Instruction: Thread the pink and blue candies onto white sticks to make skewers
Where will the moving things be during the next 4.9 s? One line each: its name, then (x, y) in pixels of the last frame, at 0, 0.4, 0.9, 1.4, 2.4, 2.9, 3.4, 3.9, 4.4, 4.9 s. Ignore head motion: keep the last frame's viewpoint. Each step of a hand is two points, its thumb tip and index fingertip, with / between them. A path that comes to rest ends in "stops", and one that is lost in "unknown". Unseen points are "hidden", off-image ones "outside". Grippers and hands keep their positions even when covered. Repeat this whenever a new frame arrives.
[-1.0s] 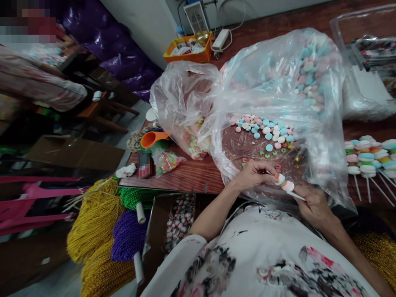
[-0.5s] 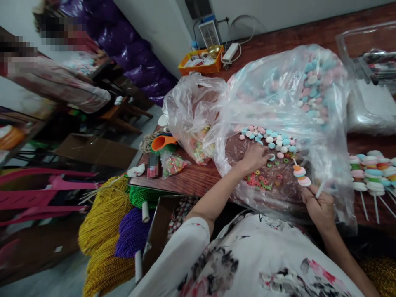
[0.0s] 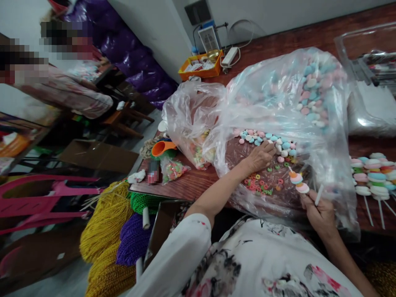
candy skewer on white stick: (301, 186) (302, 184) (283, 181) (284, 185) (285, 182) (377, 181) hidden hidden hidden hidden
blue round candy: hidden hidden (264, 160) (264, 164) (274, 164) hidden hidden hidden hidden hidden
left hand: (272, 155)/(276, 154) (271, 150)/(275, 149) (263, 162)/(262, 152) (266, 170)/(263, 162) (275, 172)/(275, 158) (284, 182)/(287, 170) (261, 149)/(265, 147) (266, 146)/(268, 147) (277, 151)/(280, 149) (278, 159)/(276, 156)
right hand: (301, 194)/(303, 205) (301, 191)/(303, 203) (286, 190)/(289, 200) (287, 194)/(287, 203) (288, 192)/(283, 200) (369, 191)/(365, 193) (307, 190)/(308, 174) (301, 186)/(299, 182) (300, 189)/(299, 189) (300, 189)/(299, 189)

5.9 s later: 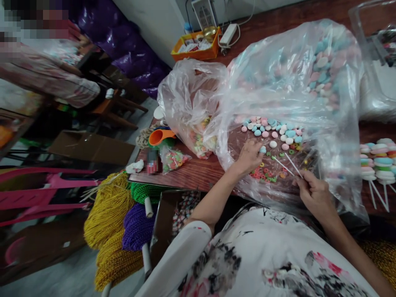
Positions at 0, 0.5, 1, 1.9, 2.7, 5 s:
white skewer stick: (284, 167) (282, 167) (283, 172) (273, 163) (280, 164) (271, 166)
white skewer stick: (294, 165) (290, 166) (285, 173) (282, 158) (288, 163) hidden
blue round candy: (263, 150) (264, 155) (271, 159) (262, 148) (280, 164) (272, 166)
left hand: (261, 154)/(265, 148) (269, 161)/(265, 151) (270, 163)/(272, 159) (265, 154)/(266, 143) (253, 164)/(257, 163) (251, 171)/(255, 171)
right hand: (298, 179)/(293, 178) (300, 182)/(290, 176) (300, 188)/(288, 181) (281, 172)/(274, 169) (290, 176)/(290, 184) (286, 170)/(283, 171)

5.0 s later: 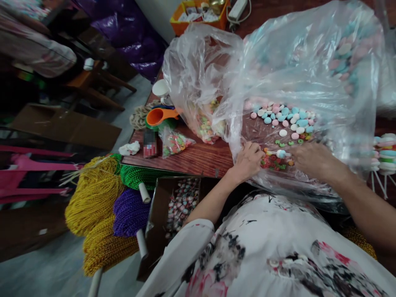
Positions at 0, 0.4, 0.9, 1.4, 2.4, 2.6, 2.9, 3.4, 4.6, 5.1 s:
white skewer stick: (280, 154) (285, 158) (295, 151) (292, 157) (289, 160) (290, 159) (294, 161) (311, 151) (313, 151) (297, 157)
white skewer stick: hidden (287, 154) (301, 149) (296, 155) (294, 159) (294, 156) (300, 158) (318, 148) (319, 150) (301, 154)
blue round candy: (281, 154) (285, 157) (295, 151) (292, 157) (289, 160) (290, 159) (296, 162) (312, 152) (313, 152) (299, 157)
orange candy ring: hidden hidden (292, 143) (289, 147) (287, 148) (291, 154) (299, 151) (309, 148) (310, 147) (292, 153)
left hand: (259, 158)/(263, 158) (281, 155)/(278, 153) (296, 155)/(293, 152) (290, 149)/(282, 148) (296, 156)/(289, 150) (293, 152)/(292, 152) (305, 158)/(300, 159) (281, 134)/(281, 136) (288, 125)/(289, 124) (286, 144)/(282, 138)
right hand: (296, 158)/(292, 159) (295, 163)/(289, 165) (302, 163)/(295, 165) (300, 168)/(294, 168) (296, 171)/(291, 174) (296, 169)/(291, 173) (301, 169)/(297, 173) (316, 161)/(311, 164) (316, 161)/(311, 163) (305, 168)/(299, 168)

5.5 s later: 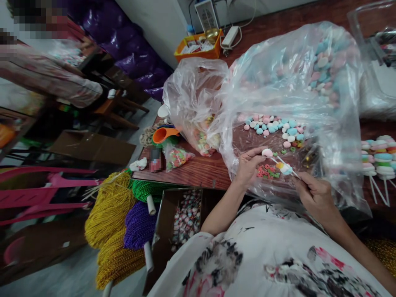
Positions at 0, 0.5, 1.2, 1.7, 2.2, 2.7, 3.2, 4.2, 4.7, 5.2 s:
white skewer stick: (285, 168) (285, 169) (281, 169) (289, 167) (313, 161) (315, 162) (310, 163) (292, 171) (289, 168) (290, 174)
white skewer stick: (288, 166) (288, 168) (291, 164) (293, 162) (322, 160) (324, 161) (318, 159) (300, 167) (296, 167) (297, 172)
blue round candy: (286, 169) (286, 170) (282, 169) (290, 168) (313, 162) (316, 164) (311, 164) (294, 172) (291, 170) (293, 176)
orange candy ring: (280, 166) (280, 167) (277, 164) (297, 161) (312, 158) (315, 159) (309, 160) (290, 170) (287, 167) (289, 173)
pale pink round candy: (267, 153) (270, 155) (273, 156) (286, 160) (310, 152) (313, 153) (306, 154) (287, 165) (284, 161) (286, 170)
yellow candy ring: hidden hidden hidden hidden hidden hidden hidden (282, 159) (280, 157) (284, 167)
left hand: (268, 158)/(266, 150) (269, 161)/(272, 154) (272, 161)/(275, 154) (281, 168)/(288, 161) unknown
right hand: (296, 179)/(291, 181) (295, 180)/(293, 186) (289, 181)/(285, 187) (294, 178)/(290, 182) (313, 170)/(312, 179) (315, 172)/(315, 183) (312, 172)/(313, 183) (299, 181)/(299, 189) (293, 180)/(291, 186) (296, 183)/(293, 186)

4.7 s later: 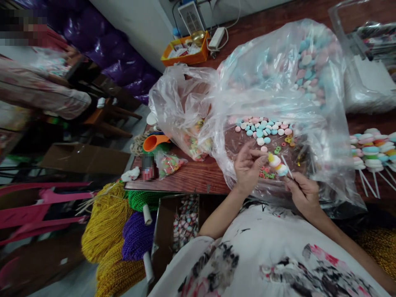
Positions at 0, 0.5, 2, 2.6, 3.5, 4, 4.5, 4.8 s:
white skewer stick: (280, 168) (282, 174) (296, 164) (284, 165) (283, 167) (281, 169) (277, 171) (281, 171)
white skewer stick: (287, 167) (289, 171) (303, 160) (288, 163) (287, 163) (286, 166) (281, 168) (286, 168)
blue round candy: (282, 170) (285, 176) (298, 167) (287, 167) (286, 170) (285, 172) (281, 174) (284, 174)
orange candy ring: (278, 167) (281, 173) (296, 163) (284, 164) (282, 167) (281, 169) (277, 171) (281, 171)
pale pink round candy: (275, 162) (278, 170) (293, 158) (280, 160) (278, 162) (276, 166) (273, 167) (276, 167)
yellow candy ring: (271, 158) (275, 168) (291, 156) (277, 158) (274, 159) (273, 162) stops
blue and white round candy: hidden hidden hidden hidden (259, 147) (264, 154) stops
left hand: (269, 159)/(264, 145) (276, 170)/(280, 169) (256, 134)/(259, 137) (257, 150)/(267, 145) (261, 152)/(258, 137) (267, 160)/(262, 149) stops
right hand: (285, 179)/(284, 185) (288, 182)/(286, 186) (299, 174)/(300, 183) (291, 174)/(290, 178) (290, 178)/(293, 187) (289, 181)/(290, 189) (287, 181)/(291, 192) (289, 182)/(292, 193)

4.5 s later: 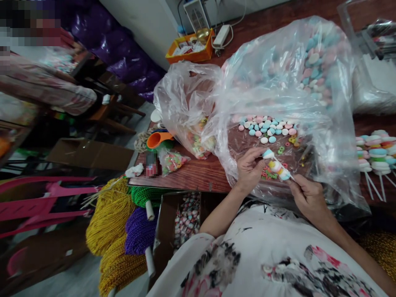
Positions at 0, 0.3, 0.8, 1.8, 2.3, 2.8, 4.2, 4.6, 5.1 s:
white skewer stick: (280, 171) (284, 171) (283, 169) (294, 164) (389, 155) hidden hidden hidden hidden
white skewer stick: (285, 168) (289, 168) (289, 166) hidden hidden hidden (294, 164) (293, 152) (310, 158)
blue round candy: (284, 174) (287, 174) (287, 173) (298, 169) hidden hidden hidden hidden hidden
orange candy ring: (280, 171) (284, 171) (283, 170) (295, 165) hidden hidden hidden hidden hidden
pale pink round candy: (276, 167) (279, 167) (277, 166) (293, 161) hidden hidden hidden hidden hidden
yellow candy ring: (273, 164) (276, 164) (274, 163) (291, 157) hidden hidden hidden hidden hidden
blue and white round candy: (268, 154) (266, 153) (269, 157) (289, 152) hidden hidden hidden hidden hidden
pink round candy: hidden hidden hidden hidden hidden hidden hidden (281, 164) (293, 163)
left hand: (270, 160)/(268, 151) (268, 159)/(266, 150) (268, 162)/(272, 154) (287, 166)/(290, 148) (284, 172)/(291, 169) (261, 144)/(263, 145) (268, 159)/(269, 162) (277, 174)/(283, 174) (280, 179)/(278, 175)
right hand: (290, 181)/(294, 192) (292, 183)/(295, 193) (292, 182)/(292, 190) (302, 179)/(302, 187) outside (306, 169)/(299, 166) (296, 175)/(289, 171) (283, 167)/(278, 167) (295, 163)/(291, 164)

